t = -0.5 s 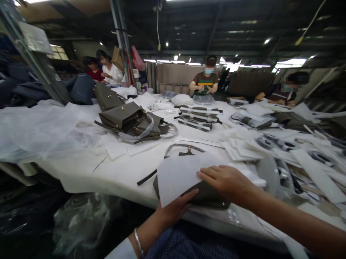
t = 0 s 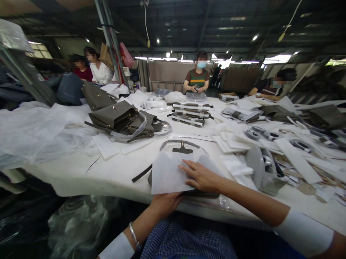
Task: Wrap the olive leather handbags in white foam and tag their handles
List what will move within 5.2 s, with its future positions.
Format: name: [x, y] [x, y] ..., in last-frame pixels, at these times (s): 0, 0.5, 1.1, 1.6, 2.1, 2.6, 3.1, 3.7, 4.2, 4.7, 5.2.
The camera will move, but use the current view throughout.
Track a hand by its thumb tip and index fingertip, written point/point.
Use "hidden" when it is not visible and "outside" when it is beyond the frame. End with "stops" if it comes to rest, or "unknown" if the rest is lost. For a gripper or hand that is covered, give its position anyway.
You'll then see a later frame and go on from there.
thin white foam sheet: [178, 173] [180, 169] [183, 172] [187, 171] [189, 171] [187, 169] [187, 169] [185, 163] [186, 160] [184, 166] [187, 173]
left hand: [183, 196]/[187, 185] [183, 196]/[188, 186] [181, 196]/[186, 186] [187, 192]/[191, 187] [184, 176]/[187, 164] [184, 177]/[188, 169] [180, 182]/[186, 169] [178, 165]/[181, 158] [182, 158]/[177, 159] [181, 164]/[185, 163] [184, 184]/[189, 167]
right hand: [185, 184]/[179, 168] [185, 179]/[180, 170] [184, 183]/[177, 172] [185, 183]/[177, 171] [190, 178]/[186, 171] [191, 180]/[186, 174] [195, 183]/[187, 170] [195, 170]/[192, 159] [192, 161]/[196, 162] [188, 168]/[192, 162] [190, 153]/[191, 153]

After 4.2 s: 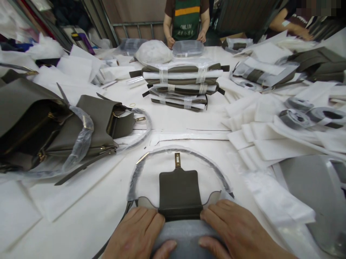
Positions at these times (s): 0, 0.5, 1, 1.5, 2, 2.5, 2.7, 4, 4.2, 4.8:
olive leather handbag: [181, 227] [180, 221] [186, 245] outside outside outside outside outside outside outside
thin white foam sheet: [183, 241] [180, 230] outside outside stops
left hand: [174, 238]/[163, 226] [174, 234]/[182, 222] outside/[192, 245] outside outside outside outside outside outside outside
right hand: [198, 238]/[205, 228] [188, 217]/[194, 200] [189, 196]/[192, 190] outside/[178, 251] outside outside outside/[181, 255] outside/[176, 256] outside outside

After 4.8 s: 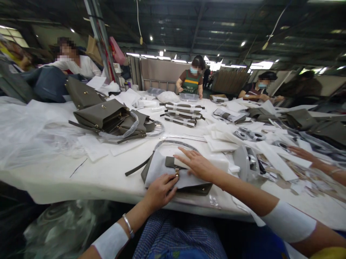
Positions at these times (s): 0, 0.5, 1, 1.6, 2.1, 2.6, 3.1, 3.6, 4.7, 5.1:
white foam strip: [201, 164] [180, 160] [177, 169] [180, 173] [175, 173] [177, 173] [177, 171] [179, 169] [179, 170] [178, 172]
white foam roll: hidden hidden hidden hidden hidden outside [251, 223] [192, 193] hidden hidden
left hand: [176, 188]/[180, 178] [176, 189]/[179, 180] [175, 189]/[176, 183] [177, 176]/[179, 163] [179, 188]/[185, 173] [177, 186]/[185, 174] [177, 180]/[184, 170] [174, 179]/[186, 168] [176, 188]/[184, 171] [177, 186]/[185, 174]
right hand: [187, 170]/[176, 159] [175, 174]/[169, 161] [168, 182]/[161, 169] [170, 175]/[165, 167] [266, 211]/[257, 203] outside [259, 232]/[246, 216] [170, 192]/[167, 188] [211, 193]/[205, 188] [203, 189]/[197, 179]

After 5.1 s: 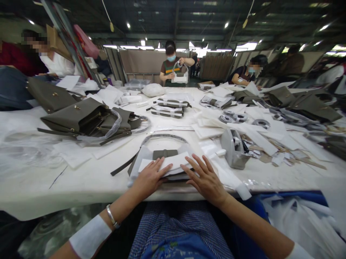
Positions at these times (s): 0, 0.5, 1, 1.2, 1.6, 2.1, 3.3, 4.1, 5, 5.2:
thin white foam sheet: [164, 168] [164, 168] [165, 169] [164, 168] [161, 165] [160, 165] [162, 160] [166, 169] stops
white foam strip: [165, 164] [166, 164] [166, 164] [163, 164] [159, 160] [159, 161] [162, 157] [168, 165] stops
left hand: [165, 178]/[172, 165] [170, 176]/[177, 166] [171, 177]/[176, 165] [169, 176]/[175, 164] [166, 175]/[171, 163] [160, 175]/[171, 162] [163, 170]/[172, 156] [172, 175]/[183, 167] stops
right hand: [190, 177]/[183, 168] [194, 176]/[187, 169] [196, 178]/[195, 171] [193, 174]/[191, 169] [189, 166]/[189, 162] [220, 167]/[216, 162] [180, 171]/[175, 164] [190, 168]/[183, 161] [178, 142]/[181, 140] [179, 143]/[181, 142]

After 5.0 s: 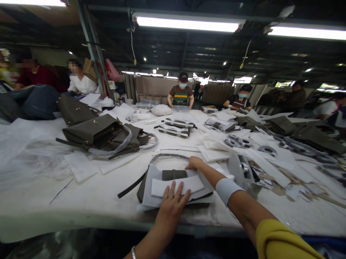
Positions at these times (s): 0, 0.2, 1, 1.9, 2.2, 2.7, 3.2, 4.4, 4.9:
piece of clear tape: [200, 232] [200, 232] [200, 232] [200, 232] [200, 232] [200, 232] [200, 232] [205, 218] [207, 220]
left hand: [178, 200]/[190, 191] [178, 200]/[190, 191] [177, 199]/[190, 190] [193, 211]/[198, 190] [196, 207]/[203, 195] [195, 206]/[202, 196] [196, 207]/[203, 195] [198, 208]/[202, 192] [196, 203]/[202, 193]
right hand: [185, 163]/[188, 161] [186, 164]/[187, 163] [204, 183]/[194, 181] [208, 203]/[200, 197] [209, 204]/[203, 201] [190, 175]/[188, 177] [214, 233]/[206, 219] [208, 207]/[202, 205] [218, 214]/[210, 209]

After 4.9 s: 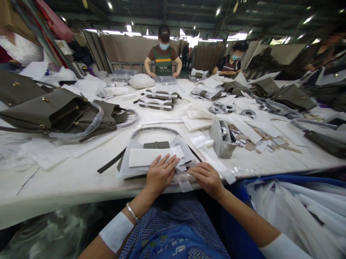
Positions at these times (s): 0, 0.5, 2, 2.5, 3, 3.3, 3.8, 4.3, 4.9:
piece of clear tape: [184, 180] [183, 178] [184, 188] [177, 162] [178, 158] [178, 158] [178, 155] stops
piece of clear tape: hidden hidden hidden hidden hidden hidden hidden [229, 136] [229, 157]
right hand: [194, 174]/[185, 171] [186, 166]/[181, 166] [188, 189]/[179, 189] [178, 158]/[178, 161] [177, 158]/[177, 157] [178, 153]/[177, 154] [231, 134]/[230, 138] [233, 129]/[232, 131] [232, 156]/[233, 157]

